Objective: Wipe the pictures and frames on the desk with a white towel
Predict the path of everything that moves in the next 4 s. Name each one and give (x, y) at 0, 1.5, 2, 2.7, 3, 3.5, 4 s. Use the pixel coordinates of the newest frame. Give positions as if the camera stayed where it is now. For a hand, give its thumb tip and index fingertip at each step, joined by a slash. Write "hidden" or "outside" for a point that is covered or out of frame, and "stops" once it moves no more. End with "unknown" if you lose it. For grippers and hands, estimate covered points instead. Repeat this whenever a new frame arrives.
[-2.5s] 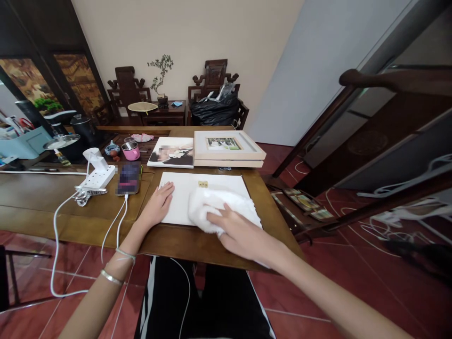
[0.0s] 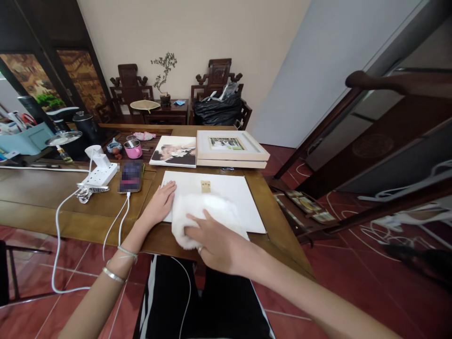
white towel: (205, 213) (186, 178) (225, 178) (235, 188) (232, 181) (247, 218) (231, 177)
right hand: (206, 246)/(190, 247) (179, 176)/(171, 177) (226, 177)/(217, 173) (242, 193)/(232, 191) (239, 185)/(231, 185) (266, 236)/(246, 220) (235, 179)/(227, 178)

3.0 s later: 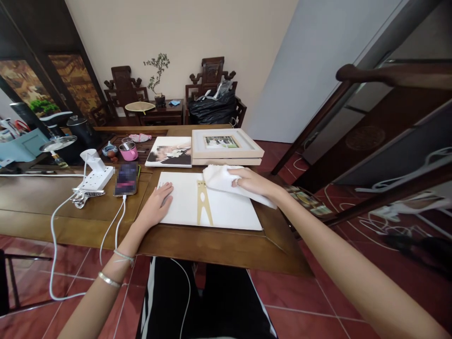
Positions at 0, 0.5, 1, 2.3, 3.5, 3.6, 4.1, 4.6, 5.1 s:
white towel: (227, 180) (243, 216) (226, 175) (229, 203) (216, 220) (215, 211) (211, 185) (201, 201) (199, 196)
right hand: (234, 183)/(226, 184) (261, 233)/(242, 218) (230, 177)/(222, 177) (238, 218)/(228, 217) (231, 254)/(206, 251) (225, 240)/(205, 237) (204, 200)/(191, 197) (203, 224)/(190, 224) (196, 222)/(183, 221)

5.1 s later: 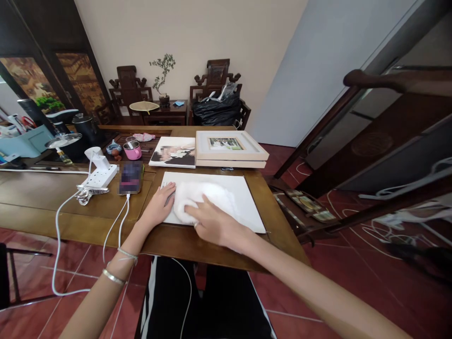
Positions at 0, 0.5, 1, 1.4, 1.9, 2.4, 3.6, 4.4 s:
white towel: (203, 197) (209, 195) (193, 211) (198, 189) (185, 179) (229, 181) (235, 187) (232, 188)
left hand: (174, 197)/(180, 188) (175, 195)/(179, 187) (168, 187)/(175, 180) (176, 192)/(181, 190) (177, 195)/(182, 193) (176, 195)/(182, 191) stops
right hand: (200, 223)/(187, 221) (207, 210)/(198, 210) (195, 235)/(186, 240) (204, 192)/(201, 195) (181, 177)/(173, 179) (231, 179)/(223, 178) (243, 193)/(233, 191) (233, 190)/(228, 189)

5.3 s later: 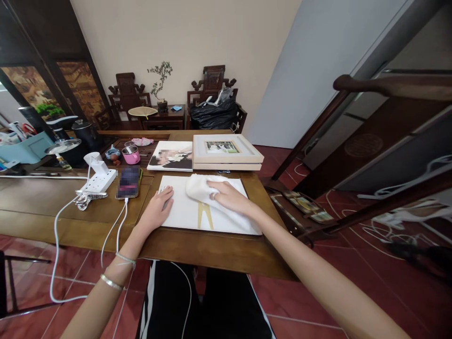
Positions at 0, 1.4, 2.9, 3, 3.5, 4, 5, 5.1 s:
white towel: (215, 195) (189, 218) (242, 207) (245, 220) (231, 186) (235, 212) (222, 208) (247, 199)
left hand: (173, 200)/(177, 192) (158, 188)/(168, 181) (173, 199)/(177, 194) (173, 199)/(177, 194) (172, 200)/(177, 194) (172, 199)/(178, 194) (163, 197)/(160, 185) (163, 196)/(158, 184)
right hand: (213, 195)/(204, 195) (193, 241)/(182, 246) (251, 221)/(239, 218) (260, 236)/(240, 225) (234, 190)/(229, 189) (243, 219)/(240, 221) (237, 230)/(220, 223) (247, 220)/(235, 212)

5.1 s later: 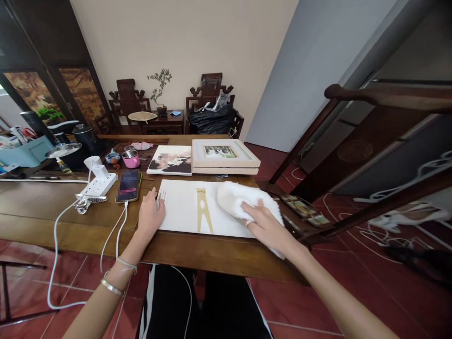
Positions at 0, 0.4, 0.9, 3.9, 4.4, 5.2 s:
white towel: (245, 202) (248, 203) (219, 211) (239, 226) stops
dark wedding picture with white back and gold stand: (203, 207) (202, 207) (198, 215) (158, 221) (152, 191) (161, 176)
small white couple portrait: (171, 159) (171, 159) (171, 159) (165, 157) (155, 151) (164, 158)
left hand: (163, 200)/(158, 187) (158, 193)/(156, 187) (138, 191)/(139, 178) (143, 240)/(141, 238) (143, 199)/(139, 195) (160, 175)/(155, 177)
right hand: (246, 223)/(233, 216) (243, 217)/(236, 215) (207, 251)/(203, 247) (179, 164)/(175, 164) (184, 152)/(175, 152) (184, 169)/(175, 167)

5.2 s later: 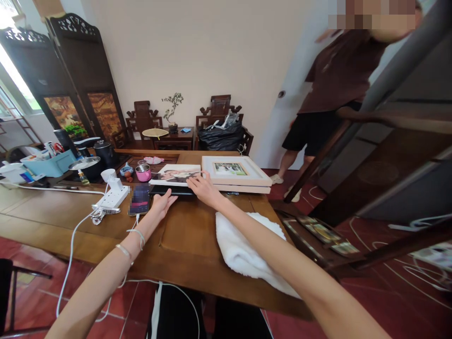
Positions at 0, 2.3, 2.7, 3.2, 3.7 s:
small white couple portrait: (177, 174) (189, 169) (189, 169) (189, 169) hidden
light wooden frame with garden wedding photo: (230, 169) (230, 169) (233, 169) (237, 157) (212, 173)
left hand: (171, 189)/(167, 191) (193, 181)/(191, 184) (214, 173)/(207, 171) unknown

